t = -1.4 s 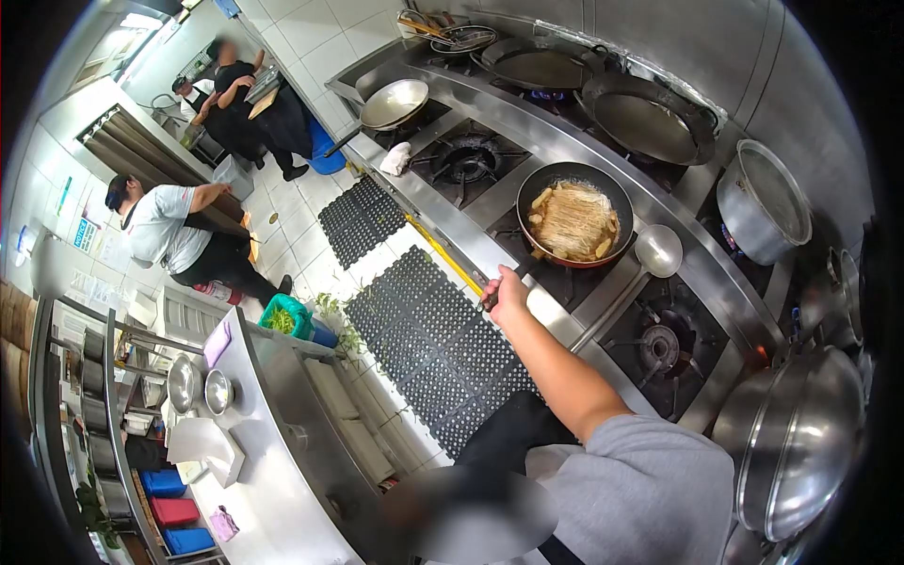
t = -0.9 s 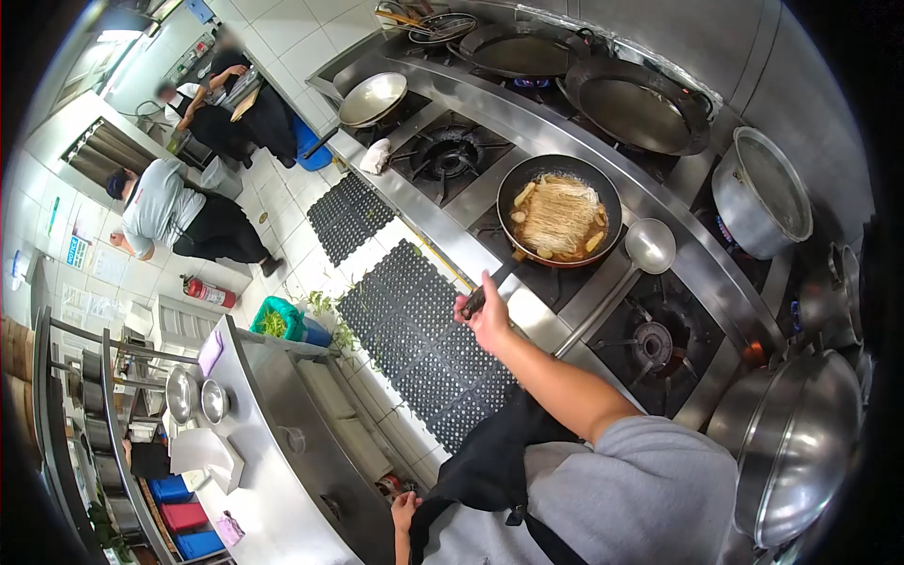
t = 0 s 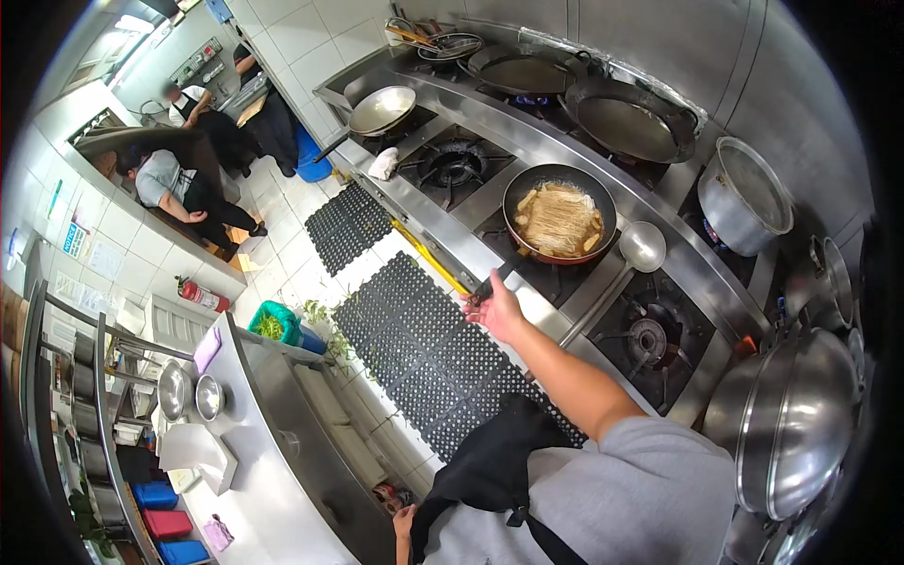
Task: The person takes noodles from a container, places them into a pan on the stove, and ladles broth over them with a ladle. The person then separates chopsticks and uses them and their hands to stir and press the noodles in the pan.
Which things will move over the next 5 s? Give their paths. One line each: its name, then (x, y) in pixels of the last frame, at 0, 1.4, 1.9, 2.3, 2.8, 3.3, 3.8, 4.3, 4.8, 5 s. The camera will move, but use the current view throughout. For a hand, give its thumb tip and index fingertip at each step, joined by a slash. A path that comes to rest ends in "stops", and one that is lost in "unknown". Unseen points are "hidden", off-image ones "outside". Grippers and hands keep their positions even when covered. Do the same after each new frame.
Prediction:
wooden chopstick: hidden hidden hidden hidden hidden hidden hidden outside (325, 498) (352, 448)
wooden chopstick: hidden hidden hidden hidden hidden hidden hidden outside (331, 501) (359, 451)
left hand: (414, 502)/(415, 505) (400, 514)/(406, 519) (411, 495)/(414, 497) (452, 500)/(458, 500) (451, 489)/(446, 490) unknown
right hand: (492, 272)/(470, 291) (484, 277)/(473, 293) (491, 449)/(498, 445) unknown

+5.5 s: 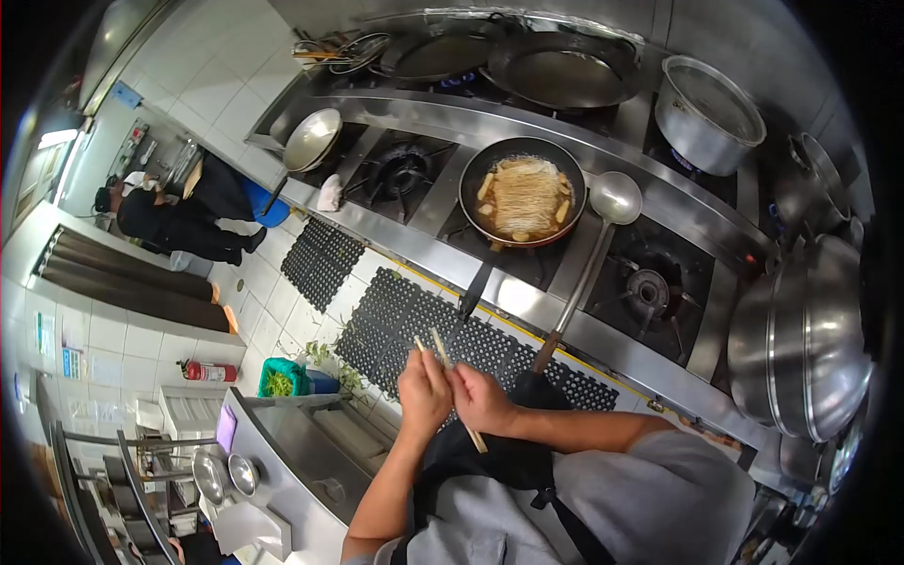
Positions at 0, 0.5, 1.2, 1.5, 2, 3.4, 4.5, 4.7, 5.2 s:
wooden chopstick: (425, 362) (495, 325) (488, 177) (480, 185) (491, 178) (489, 113) (489, 179) (490, 158) hidden
wooden chopstick: (458, 388) (531, 338) (510, 197) (521, 228) hidden (541, 145) (530, 212) hidden hidden
yellow noodles: (525, 196) (525, 196) (526, 198) (531, 201) (526, 201) (541, 150) (528, 201) (522, 200) (519, 203)
left hand: (430, 352)/(434, 367) (495, 324)/(500, 343) (471, 168)/(473, 169) (468, 170)/(471, 172) (479, 165)/(479, 168) (471, 114)/(477, 117) (471, 172)/(473, 175) (472, 153)/(475, 155) (476, 157)/(477, 160)
right hand: (447, 380)/(453, 385) (527, 334)/(519, 347) (523, 201)/(529, 206) (535, 234)/(537, 236) (533, 207)/(537, 211) (550, 162)/(552, 164) (533, 223)/(536, 229) (526, 198)/(529, 204) (527, 181)/(529, 188)

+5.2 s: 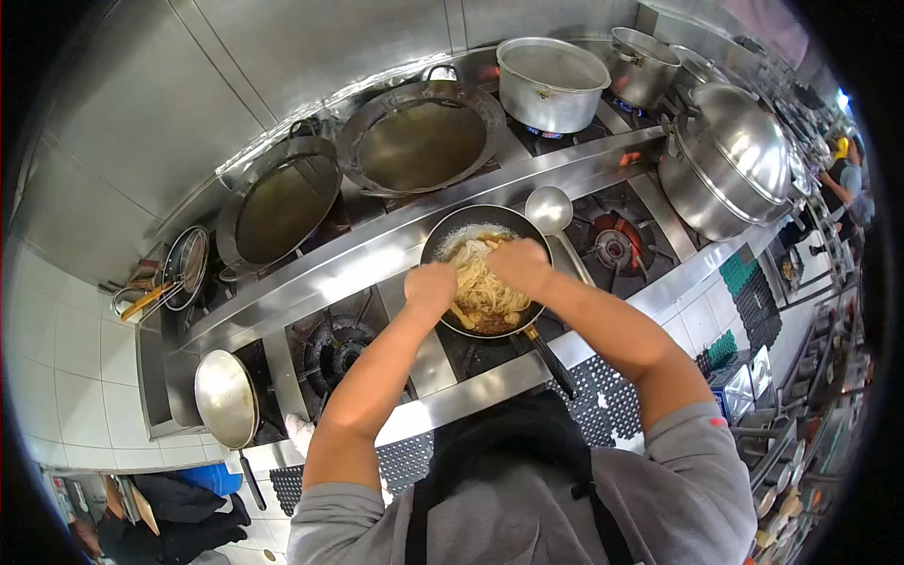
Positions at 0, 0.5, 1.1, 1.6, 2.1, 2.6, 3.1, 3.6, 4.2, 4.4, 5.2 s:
wooden chopstick: hidden hidden (471, 290) (453, 280) (476, 301) (475, 298) (471, 298) (466, 282) (492, 275) (491, 276) (469, 287)
wooden chopstick: hidden hidden (522, 286) (519, 260) (521, 292) (521, 282) (531, 279) (570, 320) (562, 349) (562, 350) (537, 275)
yellow noodles: (483, 285) (485, 279) (494, 282) (483, 260) (487, 286) (486, 285) (490, 287) (493, 287) (501, 282) (500, 281) (493, 280)
left hand: (440, 284)/(439, 285) (450, 300)/(449, 301) (464, 297)/(460, 296) (437, 293)/(440, 294) (459, 311)/(457, 311) (457, 307)/(457, 308) (455, 310)/(453, 313) (448, 299)/(448, 300) (477, 291)/(475, 292) (475, 292)/(473, 294) (453, 297)/(452, 298)
right hand: (512, 264)/(514, 268) (509, 290)/(512, 293) (536, 285)/(534, 282) (531, 259)/(527, 255) (536, 297)/(538, 298) (537, 284)/(538, 285) (544, 281)/(545, 284) (567, 337)/(562, 359) (556, 364)/(554, 390) (558, 362)/(553, 388) (552, 277)/(552, 279)

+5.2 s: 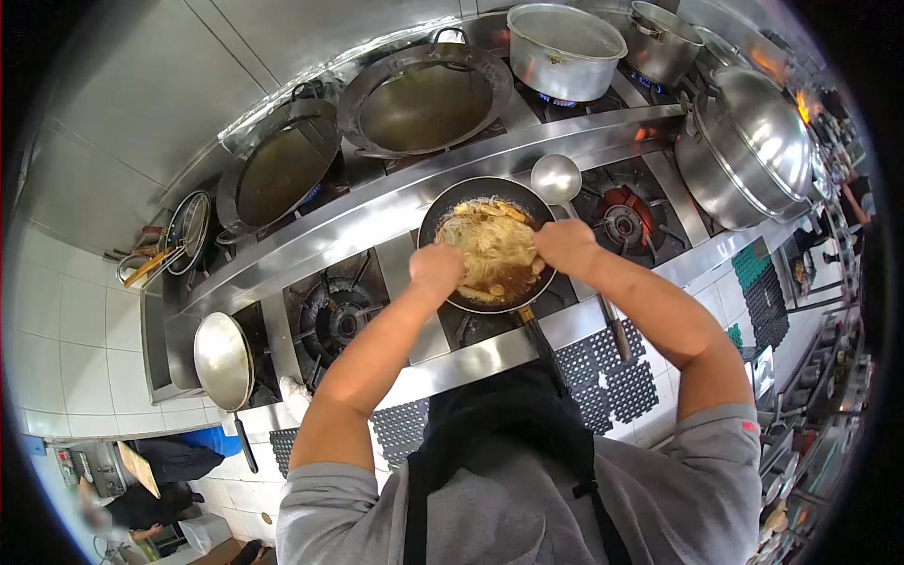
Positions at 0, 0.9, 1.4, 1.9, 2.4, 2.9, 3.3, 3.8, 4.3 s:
wooden chopstick: (537, 244) (542, 236) (544, 232) (522, 237) (530, 233) (533, 263) (535, 262) stops
left hand: (447, 262)/(447, 264) (442, 279)/(442, 283) (430, 273)/(431, 278) (446, 250)/(447, 248) (442, 254)/(444, 252) (447, 273)/(447, 274) (447, 266)/(446, 268) (472, 254)/(468, 258) (445, 241)/(445, 240)
right hand: (552, 248)/(553, 250) (528, 239)/(529, 239) (559, 226)/(558, 224) (539, 238)/(537, 236) (553, 240)/(550, 238) (544, 266)/(547, 269) (546, 244)/(548, 246) (545, 251)/(545, 253) (556, 261)/(558, 266)

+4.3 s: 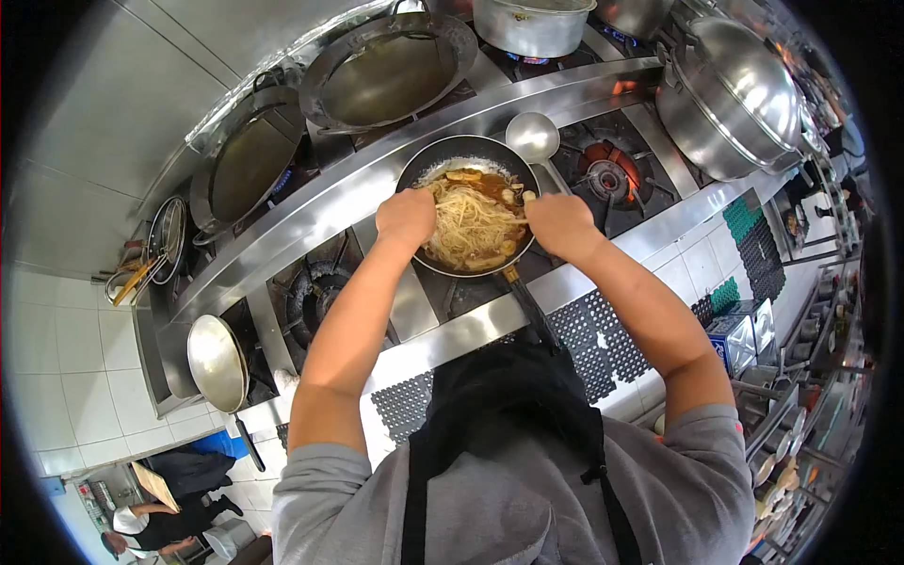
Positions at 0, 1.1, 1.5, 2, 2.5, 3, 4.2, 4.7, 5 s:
wooden chopstick: (439, 209) hidden hidden hidden hidden (447, 229) (373, 341) (402, 423) (396, 442)
wooden chopstick: (523, 220) hidden hidden hidden hidden (522, 221) (547, 286) (540, 293) (535, 300)
yellow noodles: (472, 225) (462, 218) (473, 209) (480, 207) (476, 211) (473, 215) (474, 226) stops
left hand: (419, 211)/(420, 210) (423, 253)/(423, 254) (424, 243)/(425, 246) (433, 229)/(433, 232) (435, 218)/(436, 218) (427, 241)/(427, 240) (376, 375)/(377, 376) (411, 439)/(409, 439) (406, 458)/(407, 459)
right hand: (537, 221)/(541, 226) (489, 210)/(490, 208) (508, 201)/(510, 201) (526, 209)/(527, 210) (522, 207)/(521, 208) (543, 218)/(544, 219) (539, 312)/(532, 336) (532, 312)/(520, 323) (531, 315)/(518, 326)

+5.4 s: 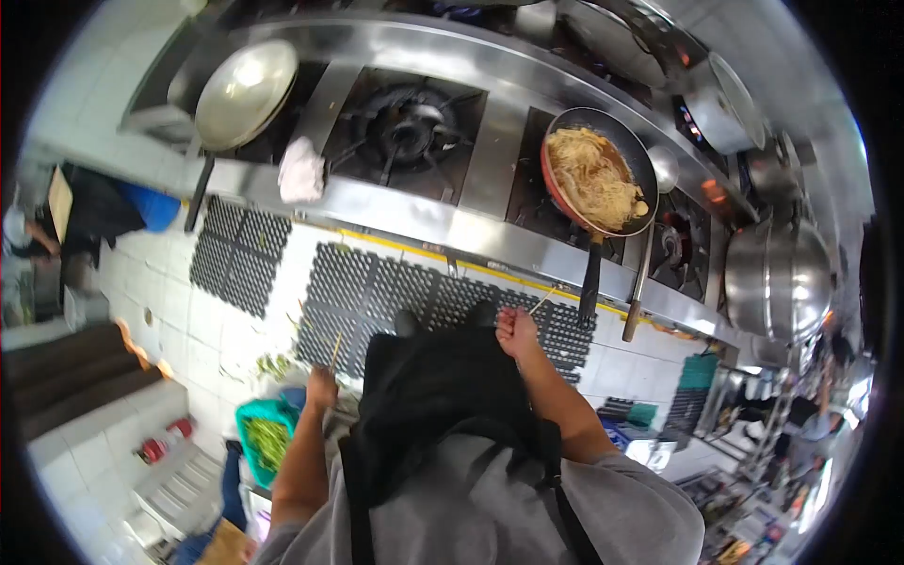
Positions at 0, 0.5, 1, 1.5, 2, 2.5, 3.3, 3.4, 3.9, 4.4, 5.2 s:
wooden chopstick: (335, 355) (296, 390) (345, 299) (471, 275) (467, 266) (467, 265) (431, 288) (415, 285) (595, 168) (611, 152) (650, 141)
wooden chopstick: (538, 305) (511, 282) (565, 351) (618, 370) hidden hidden hidden hidden (663, 203) (670, 190) (671, 171)
left hand: (337, 377)/(331, 378) (295, 411)/(291, 412) (337, 322)/(335, 322) (469, 272)/(487, 277) (491, 262)/(499, 268) (490, 260)/(501, 270) (436, 301)/(444, 302) (426, 302)/(428, 303) (573, 162)/(566, 163) (587, 150)/(583, 150) (628, 124)/(623, 124)
right hand: (519, 306)/(508, 313) (506, 271)/(492, 265) (566, 372)/(566, 383) (625, 391)/(629, 405) (662, 380)/(670, 392) (673, 374)/(677, 381) (690, 371)/(689, 377) (712, 354)/(710, 355) (681, 212)/(680, 212) (687, 195)/(685, 194) (688, 185)/(684, 185)

